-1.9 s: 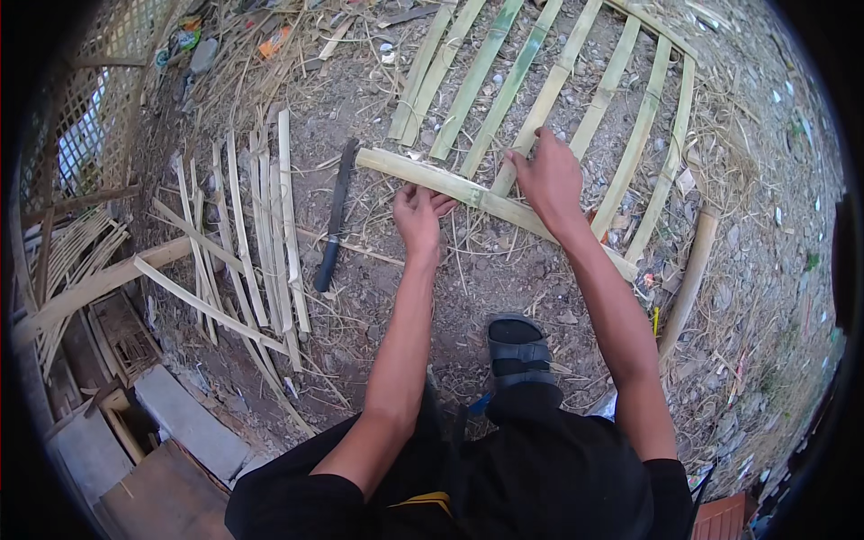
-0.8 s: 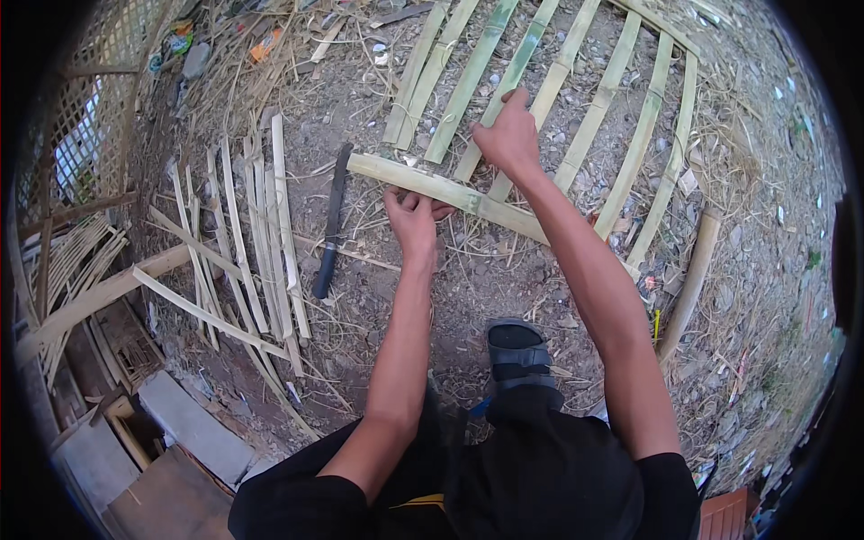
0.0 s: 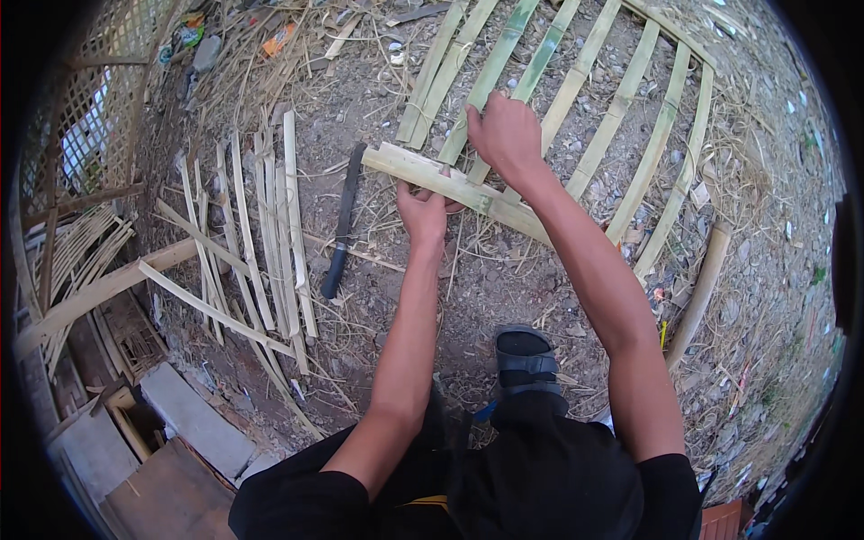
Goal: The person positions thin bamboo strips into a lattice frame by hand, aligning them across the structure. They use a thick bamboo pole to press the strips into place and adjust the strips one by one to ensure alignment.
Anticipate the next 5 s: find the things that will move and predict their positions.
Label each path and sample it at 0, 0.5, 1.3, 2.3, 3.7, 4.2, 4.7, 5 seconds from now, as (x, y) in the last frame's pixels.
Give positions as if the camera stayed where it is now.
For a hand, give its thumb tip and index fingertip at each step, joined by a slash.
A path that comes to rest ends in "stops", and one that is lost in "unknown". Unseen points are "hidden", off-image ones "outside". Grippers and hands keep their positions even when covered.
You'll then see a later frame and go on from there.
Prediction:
right hand: (471, 108)/(494, 111) (458, 109)/(470, 124) (422, 110)/(424, 96) (418, 122)/(407, 105) (440, 95)/(457, 82) (421, 100)/(435, 107) (412, 98)/(424, 102) (415, 97)/(430, 106)

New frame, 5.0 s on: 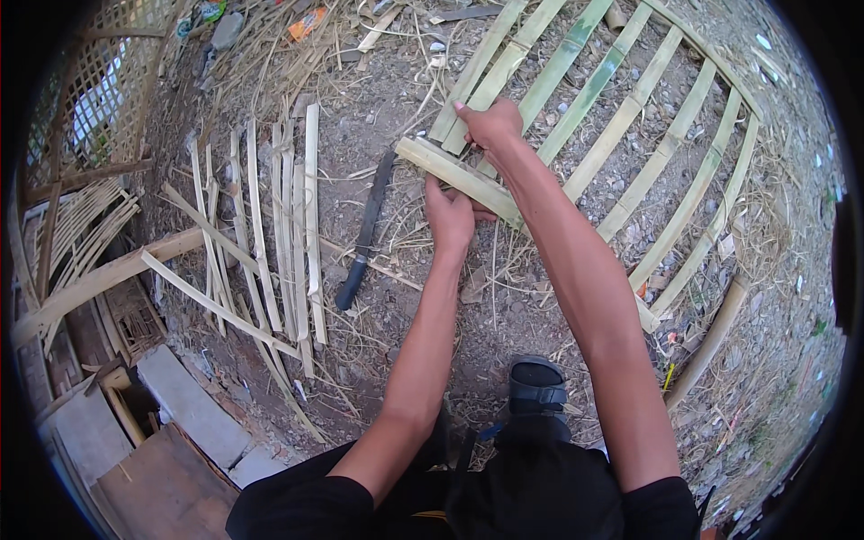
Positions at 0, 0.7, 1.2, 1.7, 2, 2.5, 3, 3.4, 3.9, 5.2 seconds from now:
left hand: (464, 188)/(439, 163) (439, 172)/(455, 167) (450, 152)/(446, 157) (460, 156)/(456, 161) (450, 156)/(465, 165) (442, 164)/(467, 172) (446, 161)/(471, 170) (451, 157)/(476, 175) (467, 147)/(489, 186) (464, 178)/(466, 169)
right hand: (453, 104)/(467, 115) (455, 112)/(474, 129) (455, 114)/(472, 132) (463, 126)/(478, 148) (477, 146)/(493, 142) (449, 115)/(442, 108) (444, 135)/(447, 115) (439, 126)/(445, 109) (447, 127)/(454, 113) (465, 124)/(489, 141)

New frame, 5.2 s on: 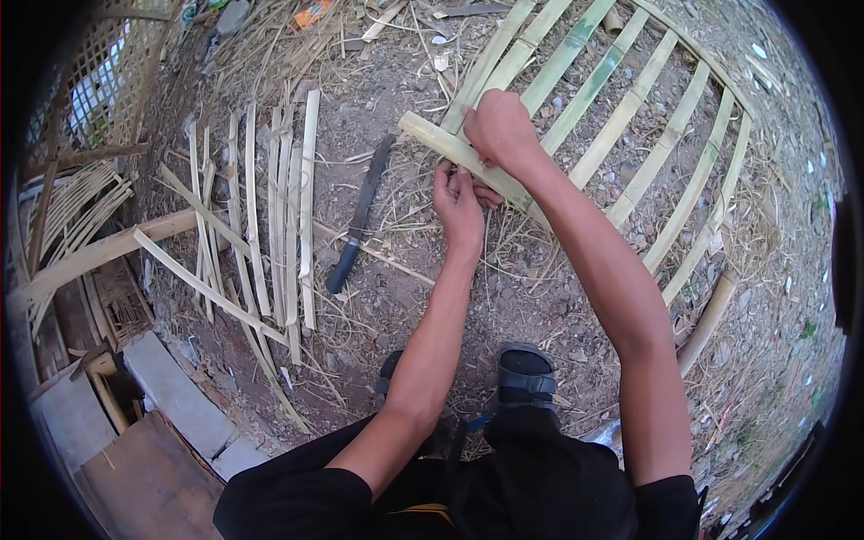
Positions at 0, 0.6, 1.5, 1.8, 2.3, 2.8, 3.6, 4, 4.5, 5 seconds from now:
bamboo lattice frame: (610, 130) (608, 133) (608, 133) (606, 130) (608, 128) (613, 144) (616, 163) stops
left hand: (460, 166)/(462, 159) (455, 161)/(461, 157) (473, 155)/(467, 148) (470, 162)/(470, 153) (424, 100)/(416, 105) (474, 141)/(458, 146) (463, 162)/(446, 172) (355, 131)/(337, 129) (480, 200)/(469, 199) (470, 196)/(458, 190)
right hand: (464, 114)/(486, 131) (464, 108)/(496, 95) (463, 119)/(485, 106) (462, 118)/(484, 106) (466, 118)/(484, 108) (477, 151)/(497, 140) (497, 203)/(511, 192) (500, 197)/(510, 190) (500, 202)/(510, 196) (500, 204)/(507, 196)

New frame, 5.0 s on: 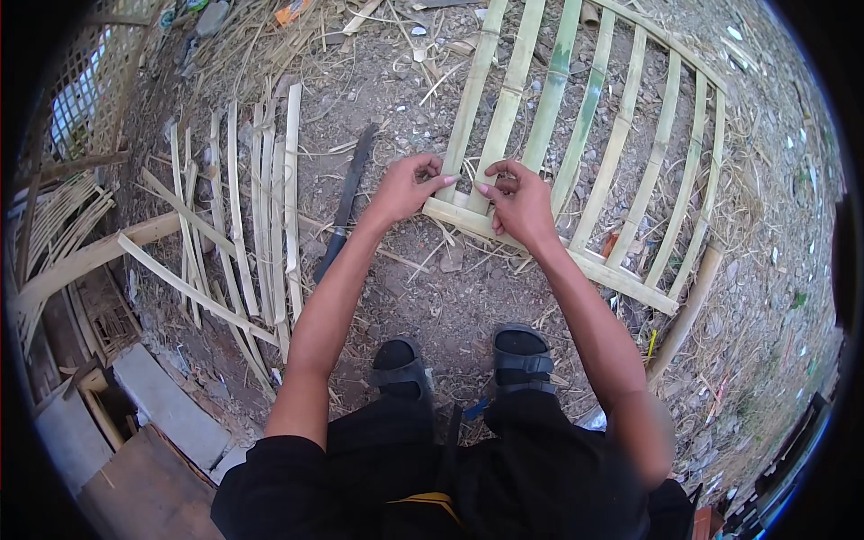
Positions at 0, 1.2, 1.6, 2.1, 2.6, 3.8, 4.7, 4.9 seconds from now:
bamboo lattice frame: (591, 142) (598, 144) (605, 144) (614, 146) (612, 145) (599, 143) (593, 135) (594, 137)
left hand: (453, 181)/(441, 176) (448, 180)/(442, 175) (447, 173)/(439, 170) (445, 166)/(441, 168) (448, 162)/(446, 168) (464, 179)/(442, 188) (459, 185)/(437, 185) (459, 185)/(438, 185)
right hand: (484, 185)/(491, 178) (495, 284)/(501, 276) (487, 243)/(496, 219) (463, 223)/(466, 205) (450, 340)/(459, 326) (484, 249)/(488, 212) (474, 235)/(472, 206) (472, 236)/(469, 205)

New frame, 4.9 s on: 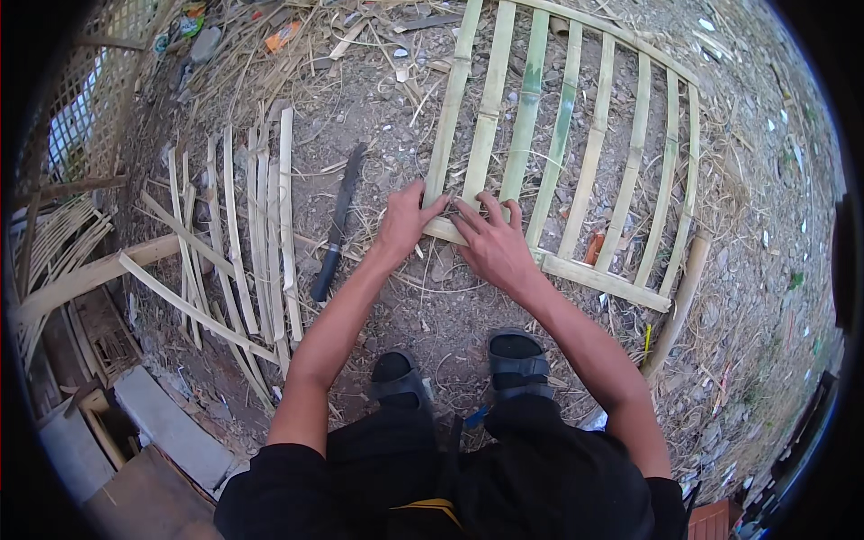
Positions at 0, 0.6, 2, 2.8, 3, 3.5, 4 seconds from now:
bamboo lattice frame: (572, 142) (571, 147) (575, 132) (566, 143) (537, 139) (527, 144) (528, 142)
left hand: (446, 198)/(427, 200) (433, 194)/(417, 195) (410, 149)/(395, 159) (388, 180)/(381, 181) (380, 196)/(373, 200) (401, 210)/(379, 216) (400, 208)/(380, 210)
right hand: (462, 247)/(457, 216) (644, 288)/(647, 287) (662, 335)/(654, 323) (697, 310)/(693, 294) (669, 297)/(664, 281) (637, 291)/(636, 284) (510, 274)/(516, 237)

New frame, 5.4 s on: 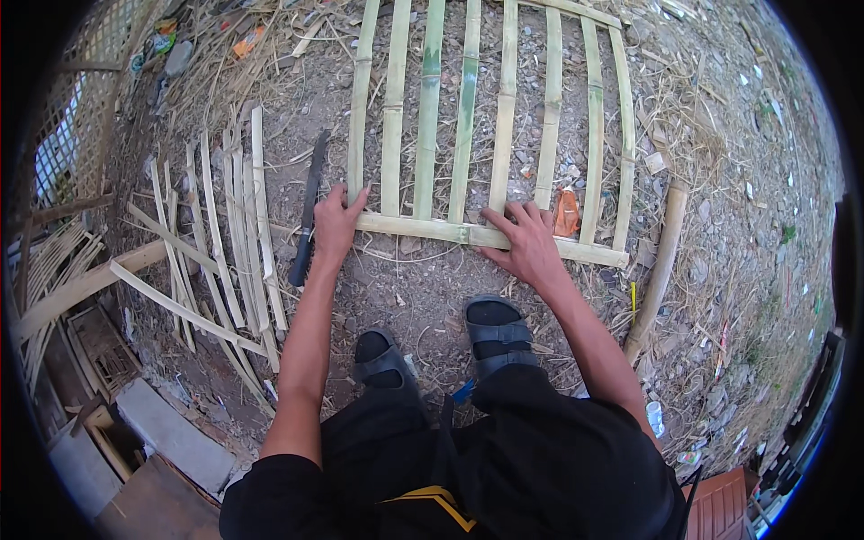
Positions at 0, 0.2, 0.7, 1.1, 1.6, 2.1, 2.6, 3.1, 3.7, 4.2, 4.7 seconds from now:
left hand: (366, 191)/(350, 196) (367, 190)/(349, 196) (367, 188)/(349, 181) (467, 214)/(451, 195) (467, 213)/(453, 205) (478, 217)/(471, 189) (504, 253)/(498, 205) stops
right hand: (484, 249)/(488, 211) (487, 248)/(490, 212) (489, 248)/(491, 212) (487, 250)/(489, 213) (488, 249)/(488, 212) (490, 250)/(490, 214) (532, 237)/(546, 199) (536, 222)/(557, 200) (536, 221)/(555, 205) (538, 220)/(555, 204) (552, 222)/(564, 206)

